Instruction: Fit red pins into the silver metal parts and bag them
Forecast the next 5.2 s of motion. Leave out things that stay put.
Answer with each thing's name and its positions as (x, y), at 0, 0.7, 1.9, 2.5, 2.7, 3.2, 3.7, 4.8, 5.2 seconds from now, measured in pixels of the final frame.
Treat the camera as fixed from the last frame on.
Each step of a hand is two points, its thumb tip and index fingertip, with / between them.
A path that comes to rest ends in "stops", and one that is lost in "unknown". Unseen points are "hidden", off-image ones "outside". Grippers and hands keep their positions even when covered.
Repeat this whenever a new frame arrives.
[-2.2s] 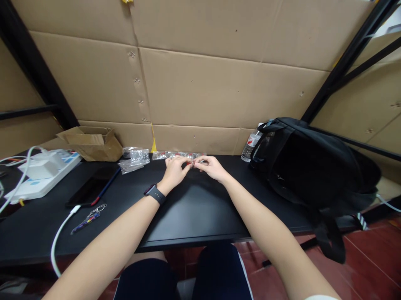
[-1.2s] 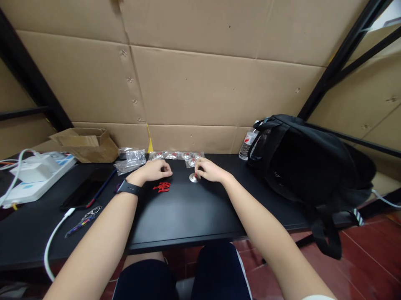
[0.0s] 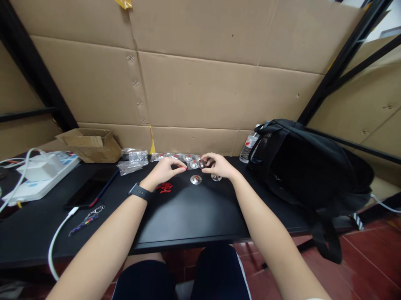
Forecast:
silver metal disc: (196, 179) (196, 179) (196, 179) (195, 180) (195, 179) (192, 168) (190, 166) (209, 156) (208, 160)
silver metal disc: (204, 163) (192, 163) (192, 166) (187, 174) (187, 174) (189, 166) (188, 165) (206, 155) (206, 159)
small clear plastic bag: hidden hidden hidden hidden hidden hidden hidden (175, 155) (191, 172)
left hand: (186, 170)/(187, 170) (188, 163)/(188, 163) (190, 166)/(191, 164) (186, 173)/(188, 174) (186, 173)/(187, 174) (188, 166)/(189, 166) (189, 167)/(189, 169) (180, 163)/(182, 164) (182, 176)/(191, 179)
right hand: (203, 172)/(201, 161) (189, 172)/(192, 159) (192, 167)/(193, 169) (197, 180)/(195, 178) (198, 178)/(197, 179) (191, 166)/(194, 166) (189, 173)/(189, 160) (202, 162)/(203, 152) (202, 167)/(201, 157)

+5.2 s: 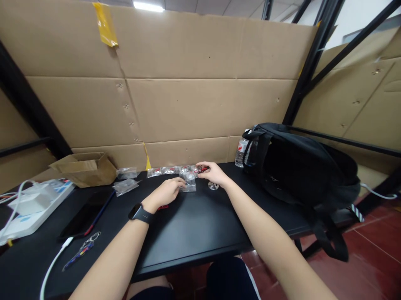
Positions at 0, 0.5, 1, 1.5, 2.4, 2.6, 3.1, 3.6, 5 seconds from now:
silver metal disc: (203, 169) (200, 181) (196, 184) (193, 179) (189, 182) (186, 184) (185, 178) (186, 186) (177, 178)
silver metal disc: (200, 169) (198, 181) (194, 184) (192, 179) (187, 183) (185, 184) (184, 178) (185, 186) (177, 178)
small clear plastic bag: (187, 184) (185, 183) (183, 185) (182, 184) (186, 191) (184, 190) (184, 180) (185, 186) (176, 178)
left hand: (179, 189)/(188, 191) (180, 197)/(193, 196) (178, 198)/(194, 197) (176, 205)/(193, 198) (177, 194)/(180, 189) (179, 194)/(182, 190) (178, 184)/(177, 182) (182, 192)/(182, 188) (173, 182)/(174, 178)
right hand: (198, 177)/(196, 167) (199, 194)/(196, 185) (196, 195)/(195, 189) (191, 189)/(192, 181) (194, 188)/(190, 185) (192, 188)/(191, 188) (192, 182)/(193, 182) (195, 191)/(188, 186) (200, 180)/(198, 178)

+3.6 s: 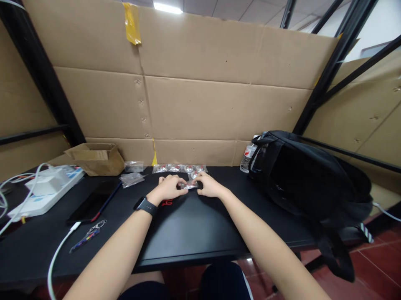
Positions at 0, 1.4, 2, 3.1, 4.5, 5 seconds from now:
silver metal disc: (190, 185) (182, 176) (179, 176) hidden hidden hidden
silver metal disc: (189, 185) (182, 176) (179, 176) hidden hidden hidden
small clear plastic bag: (190, 185) (182, 176) (179, 175) (179, 175) hidden hidden
silver metal disc: hidden hidden (215, 187) (211, 182) (191, 176) (192, 178)
small clear plastic bag: hidden (132, 179) (139, 178) (180, 183) hidden hidden
left hand: (186, 191)/(187, 186) (178, 180)/(179, 176) (139, 179)/(139, 176) (171, 196)/(171, 197) (188, 176)/(189, 176) (188, 175)/(189, 176)
right hand: (199, 191)/(192, 185) (204, 181)/(202, 178) (216, 195)/(213, 184) (211, 189)/(208, 181) (190, 184)/(193, 174) (192, 176)/(191, 177)

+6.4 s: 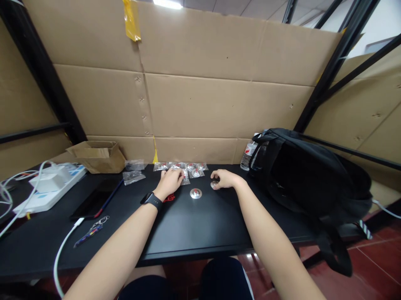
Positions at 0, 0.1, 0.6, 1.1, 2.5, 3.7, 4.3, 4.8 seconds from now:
silver metal disc: (196, 193) (196, 193) (196, 193) (196, 193) (196, 193) (196, 193) (194, 194) (196, 177)
silver metal disc: (215, 182) (215, 183) (214, 183) (214, 183) (193, 172) (190, 180) (187, 178) (186, 176)
small red pin: hidden (182, 173) (186, 174) (188, 174) (190, 172) (194, 179) (189, 177) hidden
left hand: (182, 177)/(183, 178) (182, 175)/(184, 174) (187, 175)/(188, 175) (189, 175)/(188, 173) (189, 172)/(191, 173) (197, 182)/(196, 178) (188, 175)/(189, 177) (187, 173)/(188, 175)
right hand: (214, 190)/(211, 179) (215, 191)/(212, 180) (217, 191)/(212, 183) (217, 191)/(212, 182) (192, 180)/(194, 171) (196, 178)/(196, 180) (197, 197)/(195, 192) (197, 181)/(196, 182)

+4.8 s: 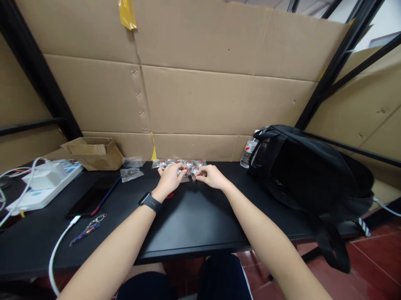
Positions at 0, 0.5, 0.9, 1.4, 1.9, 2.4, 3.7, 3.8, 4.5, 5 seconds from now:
silver metal disc: (195, 174) (194, 173) (193, 173) (199, 170) (204, 167) (205, 166) (205, 173) (205, 174) (202, 177) (200, 179)
silver metal disc: (185, 173) (190, 172) (190, 173) (198, 170) (202, 167) (203, 166) (203, 172) (203, 174) (201, 177) (198, 179)
small clear plastic bag: hidden hidden hidden (182, 177) (188, 184) (194, 186) (190, 180) (190, 181) stops
left hand: (186, 170)/(187, 172) (189, 170)/(190, 170) (190, 172)/(191, 173) (176, 187)/(178, 183) (181, 185)/(182, 190) (177, 190)/(188, 197) (188, 191)/(195, 187) (189, 191)/(196, 188) (187, 195)/(197, 190) (187, 196)/(197, 191)
right hand: (197, 178)/(196, 179) (193, 171)/(195, 171) (193, 173)/(190, 165) (195, 172)/(194, 162) (199, 168)/(198, 159) (201, 167)/(200, 159) (200, 181)/(198, 172) (199, 183)/(197, 175) (198, 189)/(198, 182) (200, 187)/(196, 183)

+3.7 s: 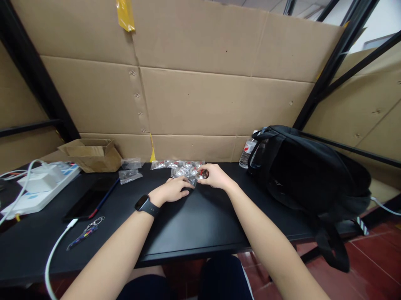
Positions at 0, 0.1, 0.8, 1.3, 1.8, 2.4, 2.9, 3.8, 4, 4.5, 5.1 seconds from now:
silver metal disc: (204, 174) (204, 175) (202, 179) (199, 180) (196, 178) (194, 179) (195, 179) (192, 177) (192, 174) (188, 178) (188, 179)
silver metal disc: (202, 173) (202, 175) (200, 179) (197, 180) (194, 178) (192, 179) (194, 179) (191, 177) (191, 174) (187, 178) (187, 179)
left hand: (188, 192)/(195, 189) (188, 192)/(195, 189) (187, 197)/(197, 191) (187, 197)/(197, 192) (184, 198)/(196, 195) (188, 188)/(190, 180) (186, 192)/(191, 187) (186, 182)/(187, 184) (184, 179)/(184, 182) (178, 182)/(184, 177) (181, 183)/(187, 179)
right hand: (199, 182)/(197, 173) (199, 184)/(197, 176) (197, 191)/(198, 183) (200, 188)/(195, 184) (194, 181)/(195, 173) (205, 179)/(198, 177) (205, 181)/(198, 178) (199, 180)/(198, 180) (199, 179)/(200, 178) (198, 179)/(192, 178) (194, 185)/(189, 180)

